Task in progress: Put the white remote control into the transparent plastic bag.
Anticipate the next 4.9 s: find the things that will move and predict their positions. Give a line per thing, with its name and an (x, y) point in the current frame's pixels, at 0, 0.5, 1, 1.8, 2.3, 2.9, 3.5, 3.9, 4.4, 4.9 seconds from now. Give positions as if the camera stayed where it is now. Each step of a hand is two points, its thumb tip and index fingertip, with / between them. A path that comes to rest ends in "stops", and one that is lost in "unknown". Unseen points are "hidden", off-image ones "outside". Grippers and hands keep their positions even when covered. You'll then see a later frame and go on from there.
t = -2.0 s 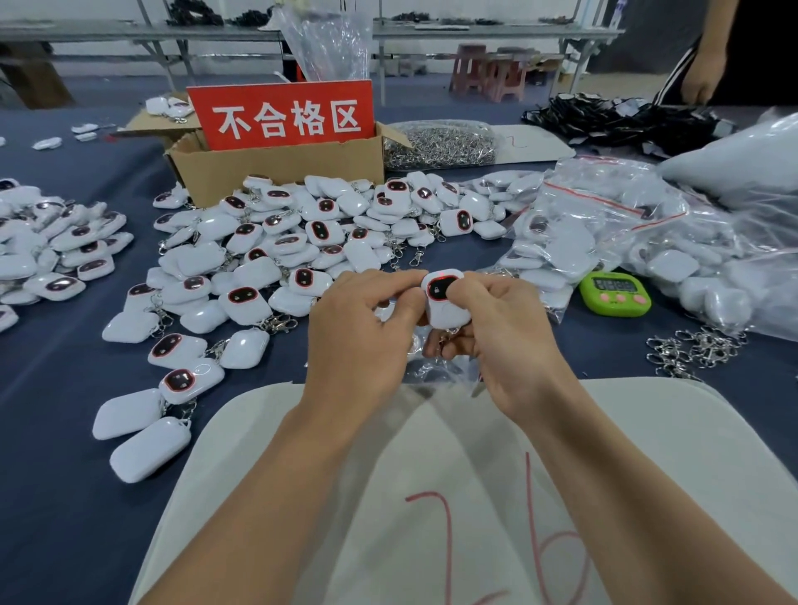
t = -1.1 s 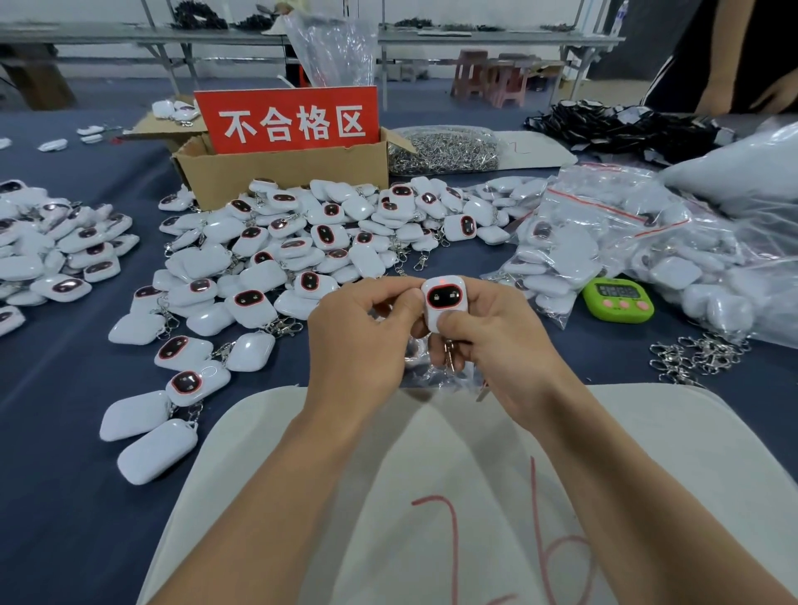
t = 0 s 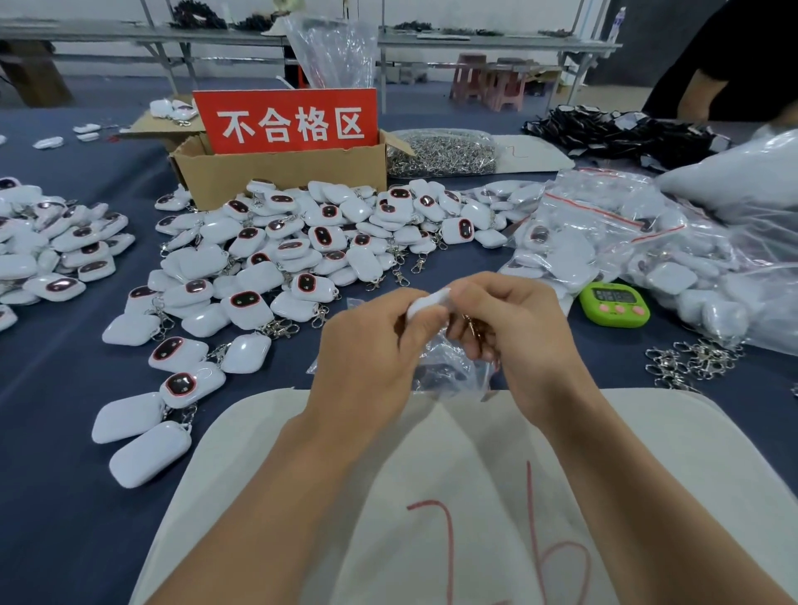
white keychain remote control: (429, 304) (521, 301) (481, 348) hidden hidden hidden hidden hidden hidden hidden
white keychain remote control: (364, 264) (364, 264) (364, 264) (364, 264) (364, 264) (385, 257) (482, 314) (456, 315) (454, 317) (453, 323)
transparent zip plastic bag: (424, 359) (401, 335) (388, 339) (379, 335) (378, 340) (362, 336) (379, 334) (391, 340) stops
left hand: (440, 301)/(440, 315) (515, 370)/(473, 363) (469, 349)/(442, 373) (444, 303)/(442, 320) (440, 366)/(448, 353) (457, 367)/(451, 350) (448, 354)/(481, 352) (449, 310)/(464, 287) (450, 310)/(460, 289) (449, 317)/(455, 307)
right hand: (446, 295)/(441, 305) (534, 285)/(527, 289) (485, 332)/(493, 340) (456, 333)/(441, 339) (432, 284)/(399, 268) (414, 272)/(379, 238) (482, 318)/(476, 304) (459, 327)/(451, 311) (459, 328)/(448, 317) (452, 346)/(444, 319)

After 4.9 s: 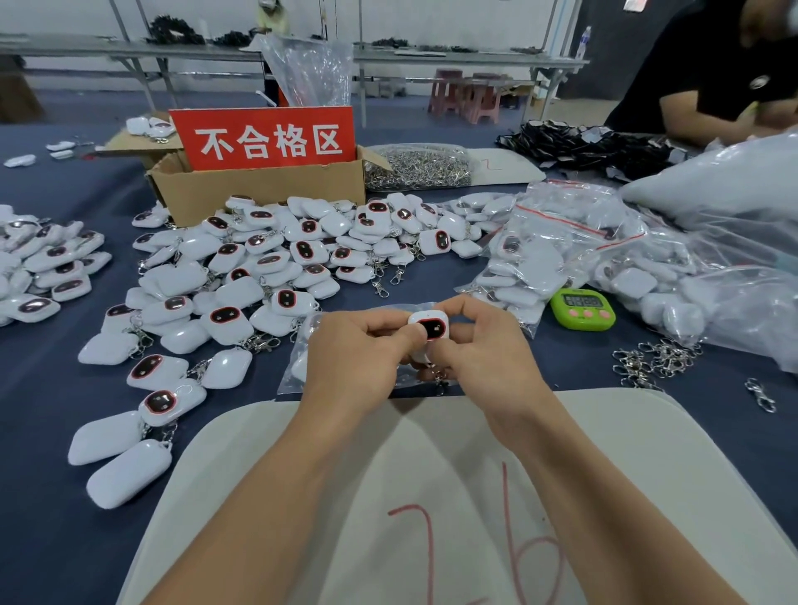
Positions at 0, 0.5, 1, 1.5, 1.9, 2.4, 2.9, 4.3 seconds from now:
white keychain remote control: (428, 332) (428, 321) (434, 321) (474, 309) (471, 328) (469, 318) (424, 372) hidden
left hand: (425, 326)/(431, 317) (416, 336)/(426, 311) (428, 347)/(438, 282) (451, 338)/(444, 321) (444, 358)/(421, 379) (429, 359)/(433, 379) (414, 319)/(421, 344) (368, 344)/(353, 291)
right hand: (429, 354)/(420, 328) (449, 326)/(445, 311) (444, 335)/(439, 315) (484, 301)/(472, 310) (481, 318)/(472, 313) (481, 311)/(476, 323) (455, 376)/(434, 390) (366, 279)/(362, 268)

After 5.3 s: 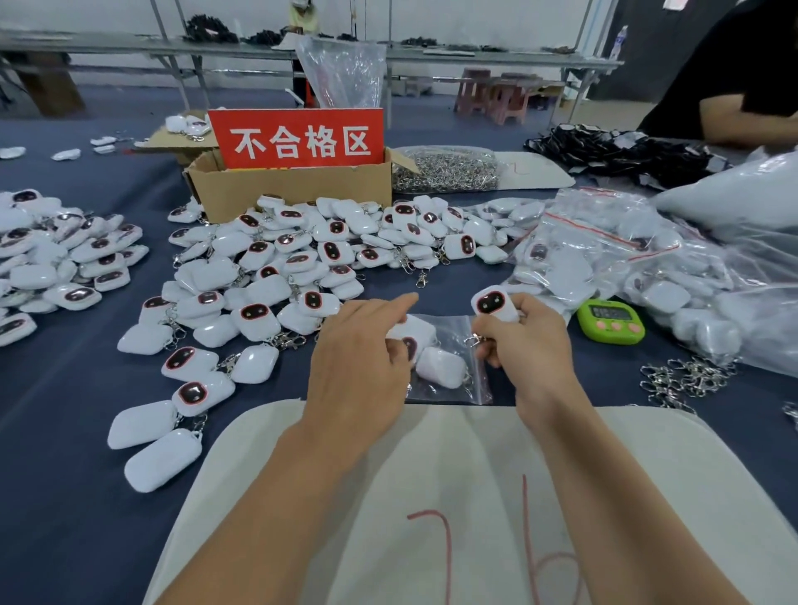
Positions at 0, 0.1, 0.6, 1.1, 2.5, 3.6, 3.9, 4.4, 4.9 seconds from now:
white keychain remote control: (495, 307) (496, 307) (495, 310) (498, 304) (476, 324) (461, 321) (455, 322) (454, 326) (447, 317)
transparent zip plastic bag: (418, 358) (419, 358) (407, 359) (410, 358) (401, 359) stops
left hand: (388, 339)/(412, 294) (382, 343)/(411, 297) (347, 324)/(356, 280) (407, 339)/(433, 309) (426, 341)/(462, 299) (432, 326)/(438, 269) (439, 327)/(450, 306) (446, 345)/(464, 294) (451, 318)/(454, 318)
right hand: (477, 325)/(483, 308) (478, 325)/(484, 311) (475, 328)/(482, 307) (480, 331)/(486, 314) (471, 316)/(456, 319) (456, 329)/(462, 318) (463, 329)/(458, 315) (456, 320)/(445, 309) (457, 315)/(452, 324)

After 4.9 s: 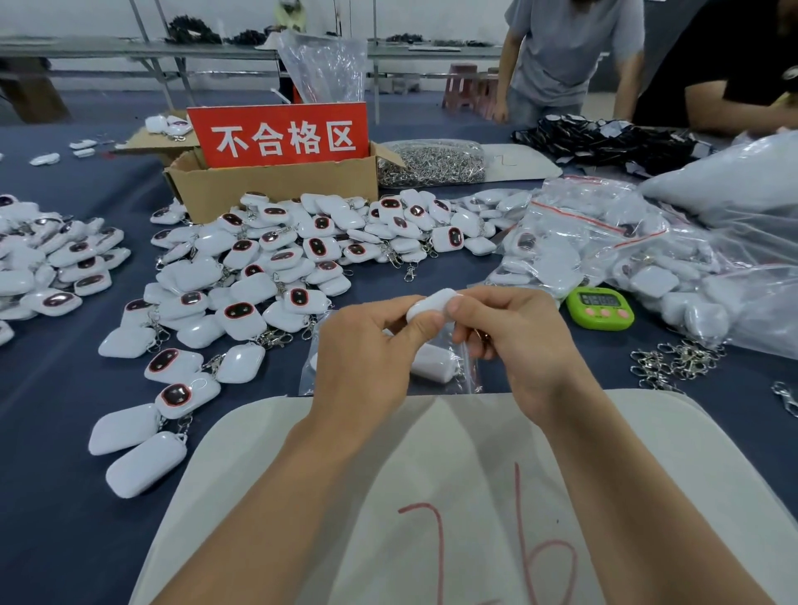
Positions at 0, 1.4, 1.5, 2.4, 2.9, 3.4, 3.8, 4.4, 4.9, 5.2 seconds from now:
white keychain remote control: (305, 301) (317, 302) (308, 300) (326, 278) (322, 268) (326, 269) (379, 267) (415, 308) (416, 320) (408, 321)
left hand: (439, 309)/(442, 309) (289, 280)/(306, 301) (299, 311)/(310, 281) (306, 278)/(304, 271) (301, 267)/(303, 261) (309, 270)/(310, 260) (362, 286)/(379, 253) (398, 315)/(414, 285) (407, 313)/(416, 296) (407, 312)/(407, 298)
right hand: (445, 306)/(440, 315) (494, 319)/(483, 331) (501, 305)/(491, 316) (444, 340)/(425, 358) (422, 343)/(397, 317) (380, 353)/(340, 329) (446, 286)/(436, 278) (420, 315)/(415, 332) (422, 324)/(407, 340) (410, 340)/(399, 341)

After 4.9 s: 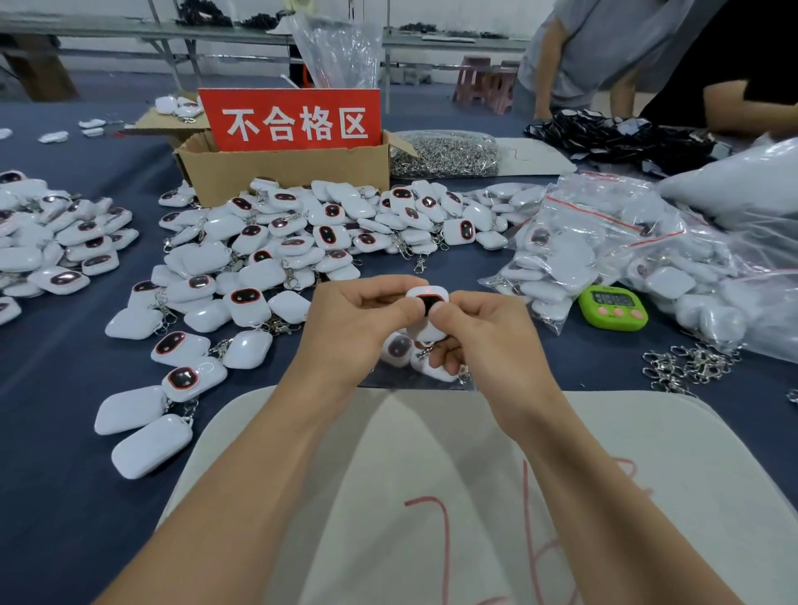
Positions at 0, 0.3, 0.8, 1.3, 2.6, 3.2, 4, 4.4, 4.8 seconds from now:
white keychain remote control: (428, 311) (420, 311) (431, 300) (442, 307) (476, 321) hidden hidden hidden hidden
white keychain remote control: hidden hidden hidden hidden hidden hidden hidden (346, 274) (449, 292)
left hand: (418, 303)/(428, 286) (418, 303)/(419, 289) (427, 297)/(426, 282) (405, 309)/(424, 299) (482, 354)/(447, 379) (410, 305)/(412, 323) (290, 317)/(300, 268) (327, 270)/(346, 229) (382, 273)/(392, 244)
right hand: (433, 315)/(417, 331) (421, 330)/(409, 331) (433, 320)/(423, 307) (458, 313)/(442, 294) (495, 323)/(507, 343) (478, 325)/(474, 332) (494, 303)/(476, 307) (502, 286)/(482, 268) (448, 300)/(426, 275)

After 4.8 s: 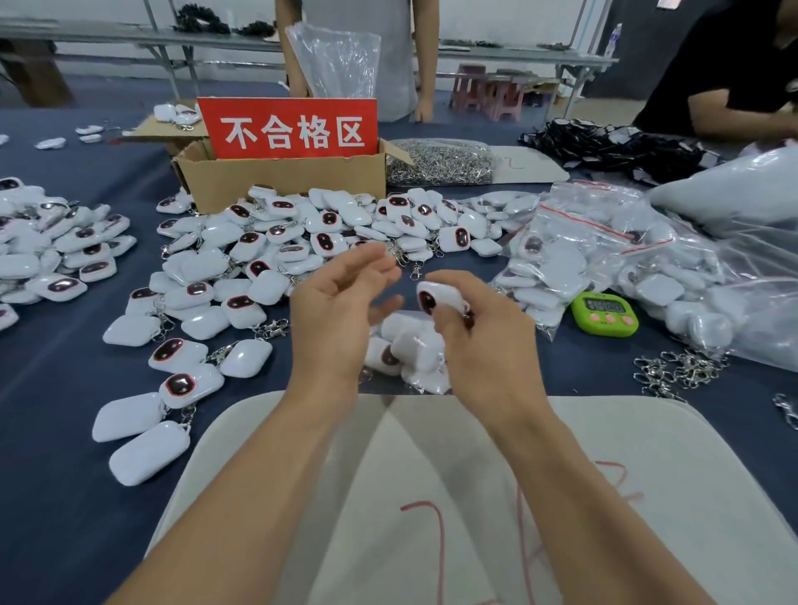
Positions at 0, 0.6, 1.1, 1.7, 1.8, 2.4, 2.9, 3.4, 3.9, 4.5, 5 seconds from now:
white keychain remote control: (443, 301) (472, 302) (469, 308) (495, 308) (496, 309) (484, 313) (481, 315) (483, 313) (467, 308) (436, 315) (448, 309)
left hand: (378, 282)/(387, 254) (402, 362)/(398, 285) (402, 349)/(390, 285) (330, 289)/(339, 258) (330, 279)/(335, 251) (365, 318)/(399, 278) (415, 344)/(454, 296) (384, 344)/(440, 323) (425, 308)/(439, 284) (435, 297)/(435, 299) (433, 315)/(439, 287)
right hand: (442, 308)/(421, 284) (474, 309)/(455, 290) (475, 316)/(454, 299) (489, 307)/(485, 298) (487, 306)/(486, 296) (473, 308)/(479, 302) (473, 314)/(474, 307) (473, 305)/(479, 303) (466, 313)/(458, 299) (436, 336)/(431, 308) (458, 321)/(442, 296)

